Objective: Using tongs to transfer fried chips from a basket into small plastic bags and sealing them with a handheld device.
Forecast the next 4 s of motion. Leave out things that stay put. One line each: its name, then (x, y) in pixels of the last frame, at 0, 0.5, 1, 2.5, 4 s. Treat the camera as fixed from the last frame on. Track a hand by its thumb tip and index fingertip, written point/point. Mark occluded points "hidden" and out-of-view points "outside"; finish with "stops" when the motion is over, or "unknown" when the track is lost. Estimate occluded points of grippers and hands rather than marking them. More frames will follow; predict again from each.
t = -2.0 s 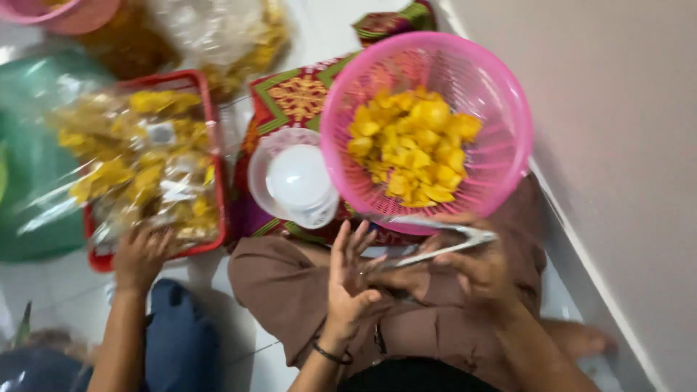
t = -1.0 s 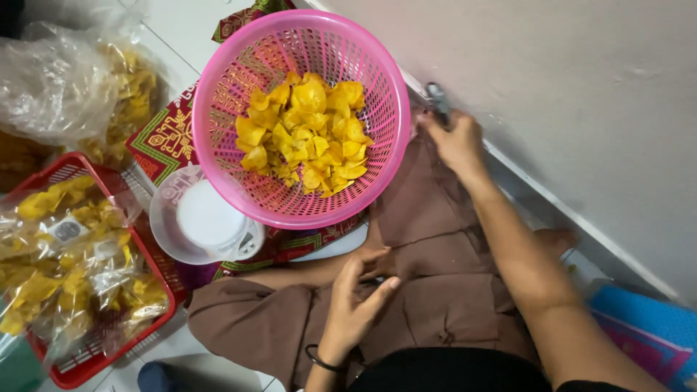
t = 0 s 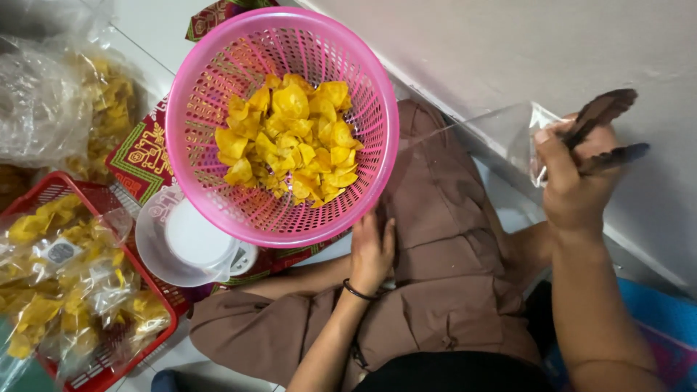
metal tongs: (597, 133) (645, 138) (450, 163) (478, 184) (349, 236)
small clear plastic bag: (490, 139) (552, 119) (439, 161) (457, 168) (350, 278)
left hand: (393, 225)/(378, 198) (383, 226)/(379, 216) (438, 239)/(432, 235) (369, 234)/(337, 220) (327, 330)/(323, 320)
right hand: (550, 138)/(558, 135) (634, 119)/(628, 116) (422, 198)/(427, 171) (473, 207)/(449, 180) (366, 257)/(345, 218)

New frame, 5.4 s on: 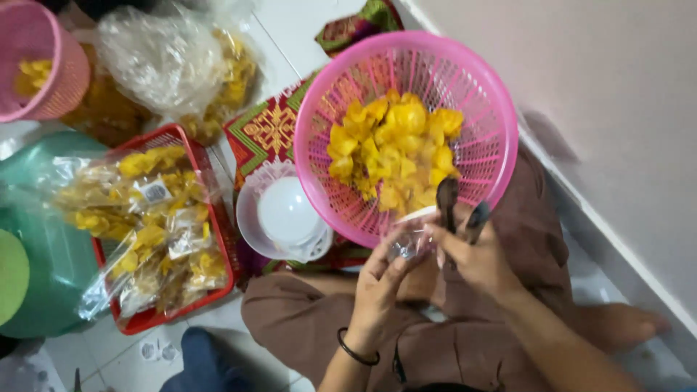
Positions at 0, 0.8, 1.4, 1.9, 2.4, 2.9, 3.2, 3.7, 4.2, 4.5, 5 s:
metal tongs: (460, 218) (452, 224) (428, 230) (444, 229) (456, 231) (403, 254) (396, 254) (421, 243) (427, 193) (426, 205) (427, 200)
small clear plastic bag: (414, 226) (370, 190) (380, 185) (380, 185) (376, 191) (349, 241) (337, 251) (303, 258) (281, 253) (284, 256) (296, 253)
left hand: (402, 259)/(405, 225) (353, 209)/(365, 192) (381, 226)/(382, 200) (387, 238)/(369, 198) (401, 256)/(398, 212) (356, 274)/(351, 210) (353, 252)/(338, 222) (287, 237)/(272, 221) (246, 236)/(234, 223) (248, 241)/(235, 228) (260, 236)/(251, 225)
right hand: (431, 231)/(429, 219) (451, 257)/(439, 216) (450, 259)/(429, 226) (456, 271)/(436, 207) (451, 253)/(433, 215) (421, 275)/(399, 241) (415, 281)/(397, 216) (440, 270)/(418, 228) (432, 221)/(453, 173) (436, 220)/(459, 202) (435, 219)/(459, 187)

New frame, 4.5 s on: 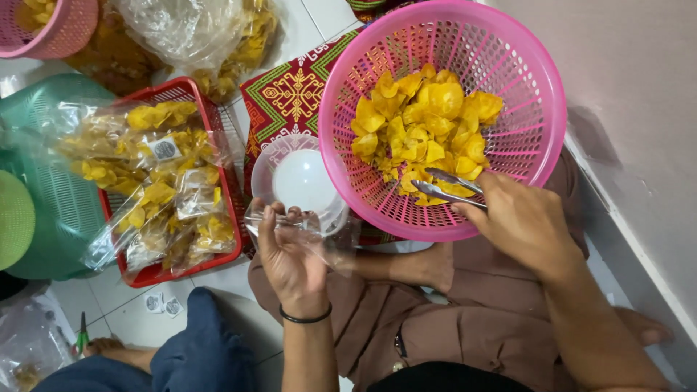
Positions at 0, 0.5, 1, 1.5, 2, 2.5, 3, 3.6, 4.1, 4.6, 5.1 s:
metal tongs: (455, 189) (457, 184) (464, 176) (412, 248) (404, 249) (397, 246) (410, 271) (492, 194) (474, 204) (445, 144) (445, 136)
small clear plastic bag: (305, 234) (317, 231) (328, 230) (328, 236) (307, 230) (325, 229) (341, 265) (440, 166) (405, 185) (358, 155) (358, 163)
yellow fried chip: hidden hidden (407, 153) (357, 235) (350, 231) (345, 221) (344, 262) (384, 114) (371, 121) (357, 129) (361, 142)
left hand: (269, 215)/(254, 200) (281, 210)/(270, 198) (286, 204)/(281, 196) (289, 204)/(288, 193) (279, 220)/(280, 194) (346, 226)/(334, 198) (361, 261)/(358, 225) (376, 243)/(361, 214) (417, 185)/(408, 159) (383, 161)/(346, 136) (378, 163)/(341, 143)
right hand: (465, 207)/(492, 189) (465, 205)/(492, 173) (471, 205)/(472, 183) (413, 269)/(414, 242) (411, 267)/(409, 249) (412, 272)/(407, 255) (426, 299)/(394, 236) (507, 228)/(498, 178) (514, 249)/(492, 185) (465, 172)/(481, 126) (455, 159)/(460, 126)

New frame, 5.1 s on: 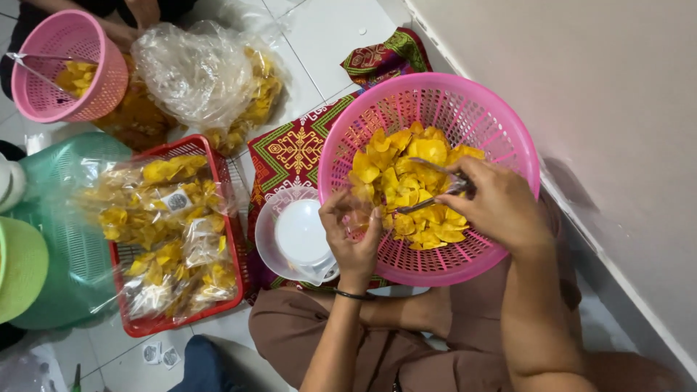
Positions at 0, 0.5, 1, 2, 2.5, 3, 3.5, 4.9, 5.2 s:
metal tongs: (438, 185) (411, 190) (408, 190) (412, 200) (414, 189) (437, 184) (436, 176) (434, 193) (481, 173)
left hand: (377, 209)/(345, 191) (376, 207)/(344, 189) (378, 205)/(345, 186) (379, 206)/(349, 187) (379, 204)/(349, 186) (378, 208)/(347, 187) (381, 210)/(350, 189) (387, 211)/(358, 189) (390, 212)/(361, 189)
right hand: (447, 205)/(451, 177) (408, 212)/(405, 176) (399, 212)/(402, 174) (402, 217)/(397, 181) (401, 206)/(400, 185) (422, 203)/(419, 179) (422, 194)/(419, 175) (422, 212)/(431, 196) (451, 189)/(455, 174)

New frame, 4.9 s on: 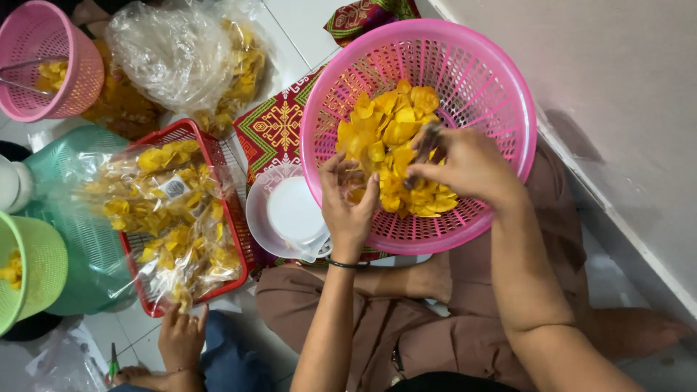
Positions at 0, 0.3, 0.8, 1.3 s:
metal tongs: (425, 150) (471, 122) (443, 128) (434, 135)
right hand: (413, 172)/(422, 154) (439, 143)/(442, 126) (424, 148)/(435, 140) (415, 159)/(426, 140)

